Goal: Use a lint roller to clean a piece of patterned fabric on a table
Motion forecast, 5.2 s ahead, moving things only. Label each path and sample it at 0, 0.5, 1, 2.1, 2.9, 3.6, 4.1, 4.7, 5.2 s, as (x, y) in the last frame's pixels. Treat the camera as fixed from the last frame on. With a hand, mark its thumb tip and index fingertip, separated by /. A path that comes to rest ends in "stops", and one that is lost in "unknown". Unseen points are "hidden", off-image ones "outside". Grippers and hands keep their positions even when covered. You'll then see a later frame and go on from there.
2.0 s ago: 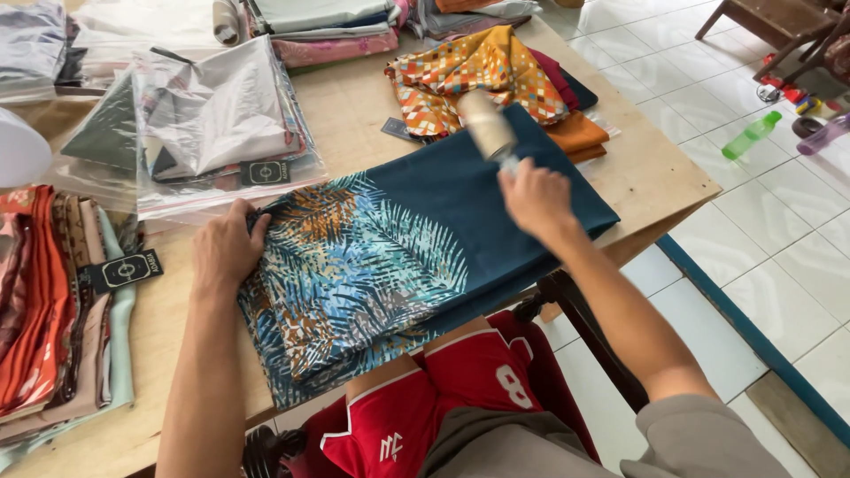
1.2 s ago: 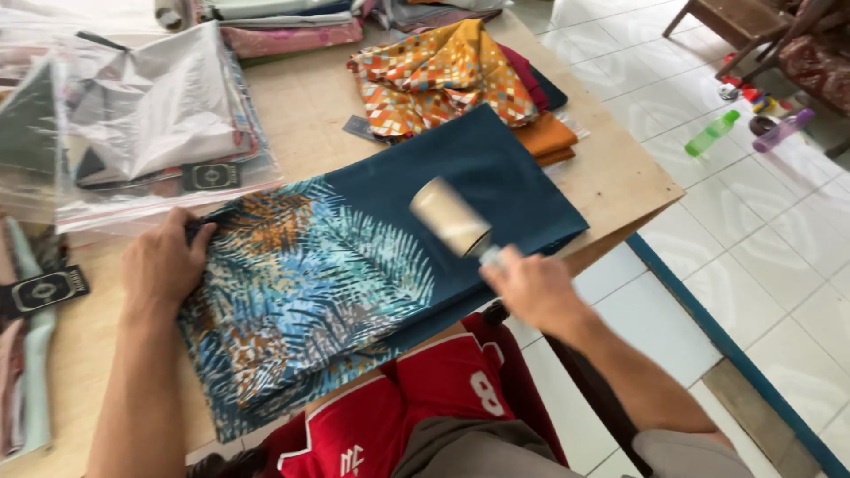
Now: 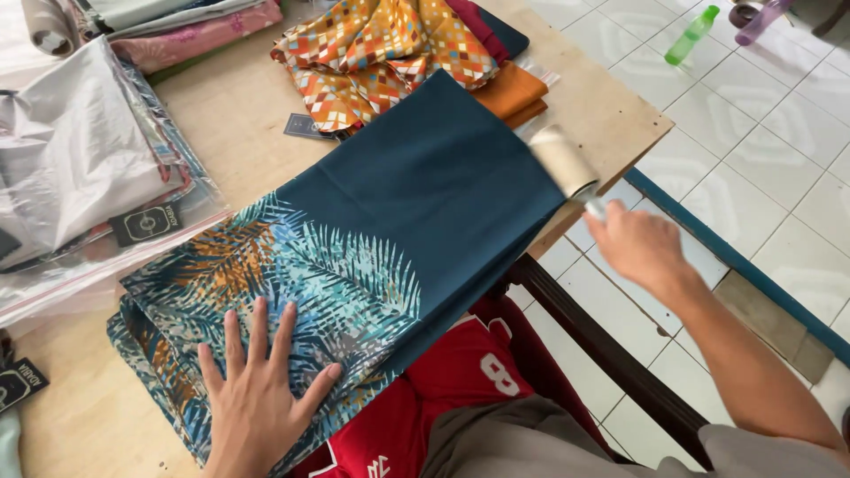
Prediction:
lint roller with white handle: (570, 171) (432, 318) (581, 204) (221, 471) (214, 225) (197, 268) (256, 391) (202, 259) (197, 225)
left hand: (337, 372)/(291, 306) (355, 398)/(313, 334) (339, 404)/(305, 345) (145, 291)/(140, 308) (168, 305)/(117, 328) (101, 301)/(88, 318) (152, 304)/(95, 318) (140, 298)/(95, 317) (174, 301)/(127, 296)
right hand: (586, 218)/(609, 235) (469, 345)/(487, 367) (584, 228)/(580, 252) outside (278, 225)/(264, 207) (248, 250)/(232, 236) (309, 352)/(287, 354) (261, 252)/(239, 233) (255, 224)/(233, 205)

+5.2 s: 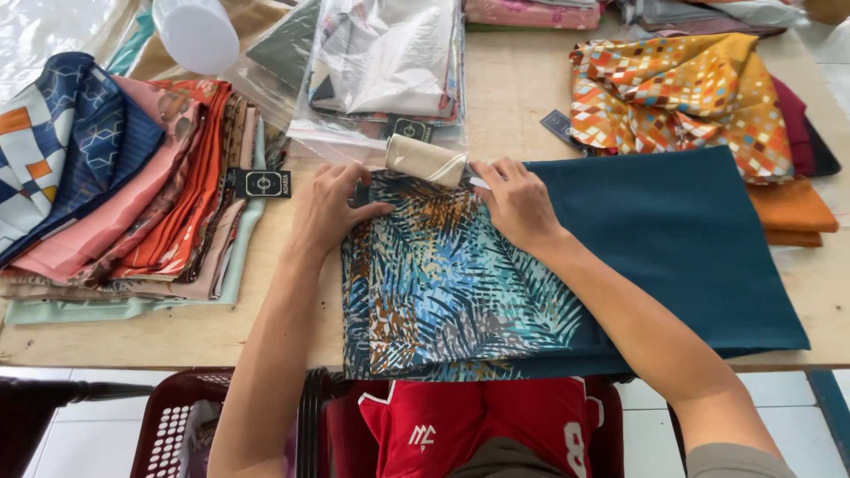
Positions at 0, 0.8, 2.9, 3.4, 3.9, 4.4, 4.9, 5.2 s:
lint roller with white handle: (437, 165) (570, 182) (647, 214) (644, 207) (639, 205) (639, 201) (568, 245) (713, 202)
left hand: (391, 210)/(366, 186) (389, 212)/(387, 186) unknown
right hand: (475, 190)/(472, 166) (576, 228)/(600, 210) (653, 261)/(677, 254) (648, 255)/(669, 252) (648, 254)/(668, 250) (647, 251)/(669, 248) (594, 289)/(619, 283) (703, 251)/(735, 258)

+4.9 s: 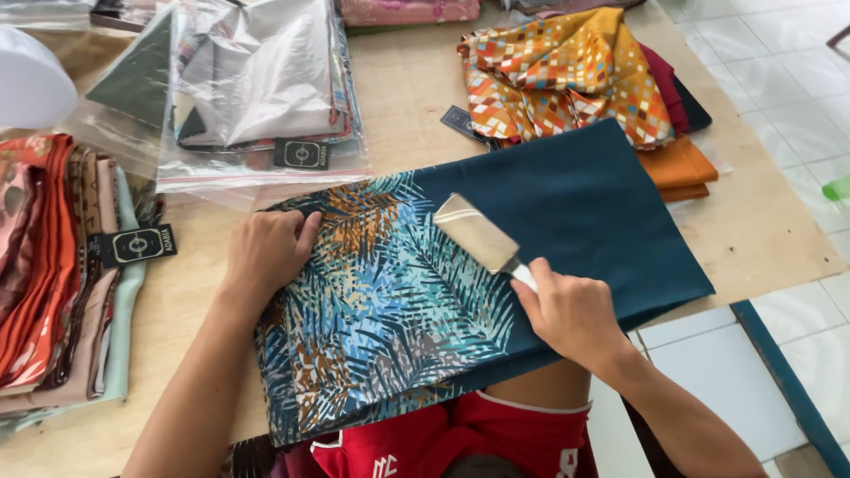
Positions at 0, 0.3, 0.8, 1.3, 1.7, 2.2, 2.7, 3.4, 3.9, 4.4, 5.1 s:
lint roller with white handle: (487, 243) (613, 172) (525, 259) (562, 279) (706, 248) (546, 303) (635, 285) (726, 310) (471, 358) (337, 430) (332, 379)
left hand: (319, 218)/(292, 241) (319, 218)/(293, 241) (318, 217)/(292, 240) (317, 218)/(291, 241) (317, 218)/(291, 240) (316, 218)/(288, 242) (317, 214)/(293, 236) (315, 211)/(292, 234) (313, 212)/(291, 236) (306, 212)/(285, 239) (236, 185)/(225, 223)
right hand: (520, 283)/(542, 270) (612, 221)/(641, 221) (558, 305)/(583, 300) (597, 331)/(623, 332) (694, 292)/(718, 316) (573, 357)/(596, 361) (659, 356)/(673, 373) (733, 339)/(704, 362) (496, 399)/(482, 428) (375, 461)/outside (342, 443)/(347, 461)

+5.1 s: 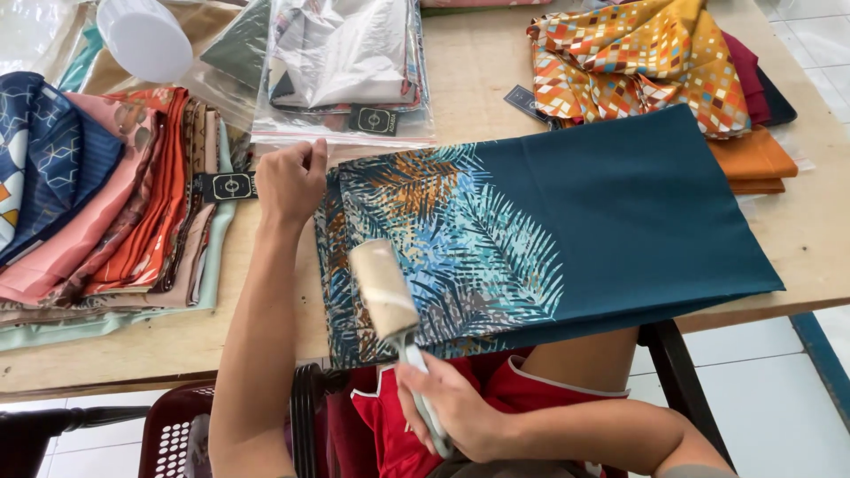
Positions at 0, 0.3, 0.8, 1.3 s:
lint roller with white handle: (394, 319) (353, 330) (357, 262) (364, 220)
left hand: (322, 141)/(307, 176) (299, 137)/(287, 177) (278, 144)/(275, 177) (278, 143)/(275, 182)
right hand: (399, 375)/(401, 394) (373, 361)/(371, 386) (369, 283)/(357, 305) (362, 244)/(355, 268)

